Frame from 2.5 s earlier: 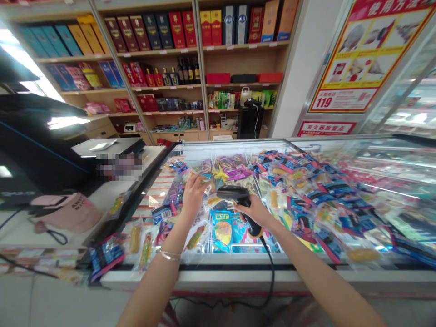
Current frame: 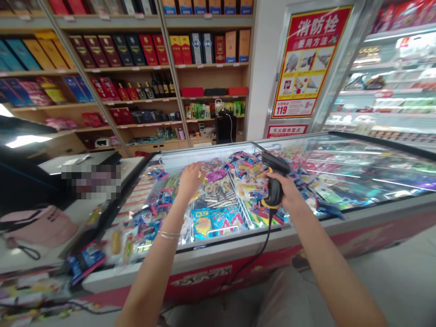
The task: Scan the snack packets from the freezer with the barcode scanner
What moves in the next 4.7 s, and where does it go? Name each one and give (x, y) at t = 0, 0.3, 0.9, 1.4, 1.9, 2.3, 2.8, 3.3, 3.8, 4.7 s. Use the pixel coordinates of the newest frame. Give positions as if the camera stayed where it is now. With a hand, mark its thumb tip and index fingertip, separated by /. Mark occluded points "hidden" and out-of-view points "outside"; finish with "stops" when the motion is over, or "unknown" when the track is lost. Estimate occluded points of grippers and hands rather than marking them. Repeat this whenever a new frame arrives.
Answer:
black and yellow barcode scanner: (275, 177) (225, 178) (210, 189) (209, 190) (204, 198) (204, 199) (204, 198) (213, 188) (288, 189) (304, 198)
clear packet with yellow-green snack: hidden hidden (190, 196) (169, 187) (165, 188) (166, 189) (166, 188) (168, 188) (230, 169) hidden
left hand: (206, 172)/(205, 167) (182, 187)/(185, 187) (199, 198)/(196, 190) (176, 182)/(180, 184) (166, 181)/(170, 178) (166, 181)/(170, 178) (167, 180)/(171, 178) (169, 181)/(173, 179) (232, 170)/(233, 163) (264, 186)/(260, 178)
right hand: (268, 175)/(269, 173) (218, 177)/(219, 178) (202, 191)/(202, 191) (201, 192)/(201, 193) (197, 204)/(200, 207) (198, 205)/(200, 209) (198, 204)/(201, 207) (206, 190)/(209, 192) (278, 185)/(280, 189) (295, 194)/(296, 192)

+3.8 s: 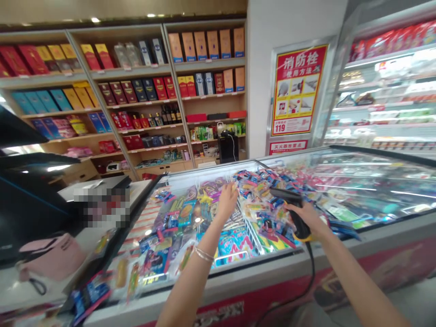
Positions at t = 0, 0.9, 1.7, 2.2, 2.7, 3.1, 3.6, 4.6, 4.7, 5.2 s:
black and yellow barcode scanner: (294, 208) (313, 217) (247, 202) (207, 220) (210, 218) (211, 219) (211, 219) (297, 210) stops
blue and pink snack packet: hidden hidden hidden (167, 217) (172, 216) (176, 213) (176, 214) (236, 200) (242, 199) (249, 201)
left hand: (236, 190)/(237, 183) (270, 205)/(265, 197) (191, 188)/(190, 183) (167, 207)/(162, 209) (174, 213)/(169, 216) (181, 211)/(180, 212) (180, 211)/(179, 212) unknown
right hand: (283, 205)/(286, 208) (303, 213)/(304, 211) (239, 203)/(243, 203) (200, 224)/(203, 226) (203, 223)/(206, 225) (206, 226)/(211, 229) (206, 227)/(211, 231) (289, 206)/(289, 207) (295, 206)/(294, 208) (292, 207)/(293, 209)

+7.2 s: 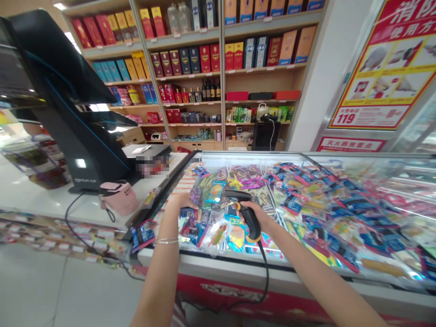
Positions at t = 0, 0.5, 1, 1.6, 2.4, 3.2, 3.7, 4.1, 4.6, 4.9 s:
black and yellow barcode scanner: (245, 207) (244, 209) (242, 214) (241, 214) (359, 225) (388, 238) (316, 225) (264, 215) (231, 218) (231, 223)
small clear snack packet: (192, 202) (207, 182) (208, 182) (208, 184) (284, 181) hidden hidden hidden hidden hidden
left hand: (196, 209)/(191, 206) (207, 186)/(207, 187) (208, 188)/(208, 191) (209, 190)/(208, 192) (287, 186)/(283, 187) (305, 203)/(296, 191) (228, 176)/(227, 168) (175, 194)/(171, 191) (172, 207)/(165, 210) (176, 206)/(169, 208)
right hand: (242, 203)/(236, 207) (240, 206)/(238, 212) (237, 212)/(238, 215) (236, 213)/(237, 217) (351, 215)/(346, 217) (381, 232)/(378, 230) unknown

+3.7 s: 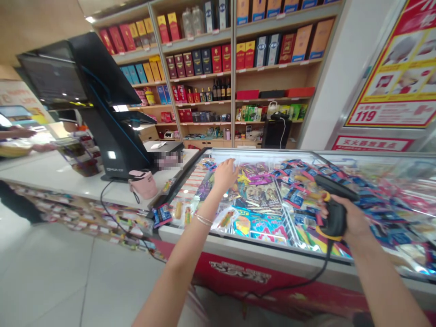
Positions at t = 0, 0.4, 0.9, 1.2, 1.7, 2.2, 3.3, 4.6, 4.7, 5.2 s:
black and yellow barcode scanner: (317, 212) (268, 202) (238, 204) (238, 209) (241, 207) (250, 196) (250, 197) (251, 196) (251, 196) (259, 189)
clear packet with green-yellow stick snack: (188, 215) (188, 215) (188, 215) (189, 215) (206, 176) (226, 180) (226, 184) (229, 188) (228, 188) (227, 174)
left hand: (237, 167)/(235, 161) (189, 183)/(186, 181) (185, 195)/(180, 197) (189, 194)/(183, 196) (210, 177)/(206, 181) (227, 165)/(228, 178) (229, 170)/(242, 175) (230, 170)/(243, 179) (229, 170)/(243, 178) (225, 167)/(230, 171)

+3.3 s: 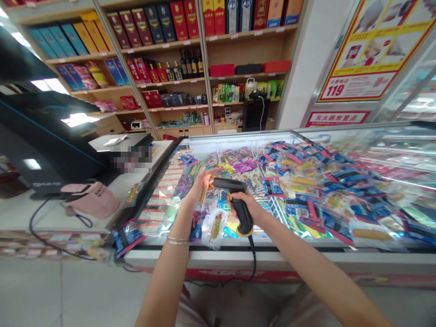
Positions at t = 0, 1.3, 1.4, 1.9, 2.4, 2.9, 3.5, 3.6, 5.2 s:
black and yellow barcode scanner: (237, 197) (238, 197) (238, 197) (246, 188) (378, 197) (381, 205) (384, 201) (367, 191) (236, 195)
clear packet with green-yellow stick snack: (204, 189) (208, 194) (208, 194) (205, 174) (309, 162) hidden hidden hidden hidden
clear packet with golden snack: (182, 213) (182, 213) (182, 213) (182, 213) (182, 213) (182, 213) (182, 213) (182, 213) (206, 174)
left hand: (207, 167)/(224, 170) (208, 167)/(227, 174) (207, 166)/(226, 173) (202, 163)/(210, 167) (309, 154)/(295, 160) (325, 179)/(315, 171) (311, 155)/(299, 146) (266, 149)/(259, 145) (208, 173)/(207, 167)
right hand: (232, 196)/(231, 201) (230, 198)/(232, 204) (230, 197)/(232, 204) (241, 186)/(239, 189) (370, 190)/(365, 194) (376, 196)/(373, 201) (378, 191)/(377, 196) (360, 183)/(358, 186) (232, 190)/(231, 196)

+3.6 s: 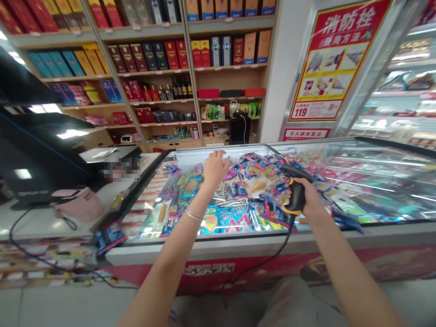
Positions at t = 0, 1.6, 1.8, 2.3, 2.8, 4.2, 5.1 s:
black and yellow barcode scanner: (296, 186) (208, 195) (209, 196) (210, 194) (211, 193) (249, 183) (309, 198)
clear packet with golden snack: (163, 213) (186, 180) (187, 181) (190, 183) (191, 182) (198, 175) (258, 183)
left hand: (229, 159)/(225, 155) (189, 180)/(189, 175) (191, 182)/(191, 175) (191, 185)/(193, 177) (191, 186)/(193, 180) (200, 184)/(199, 174) (258, 186)/(258, 178)
right hand: (292, 181)/(292, 183) (205, 192)/(204, 197) (206, 191)/(206, 196) (207, 191)/(206, 196) (208, 190)/(207, 196) (246, 177)/(245, 180) (306, 192)/(305, 194)

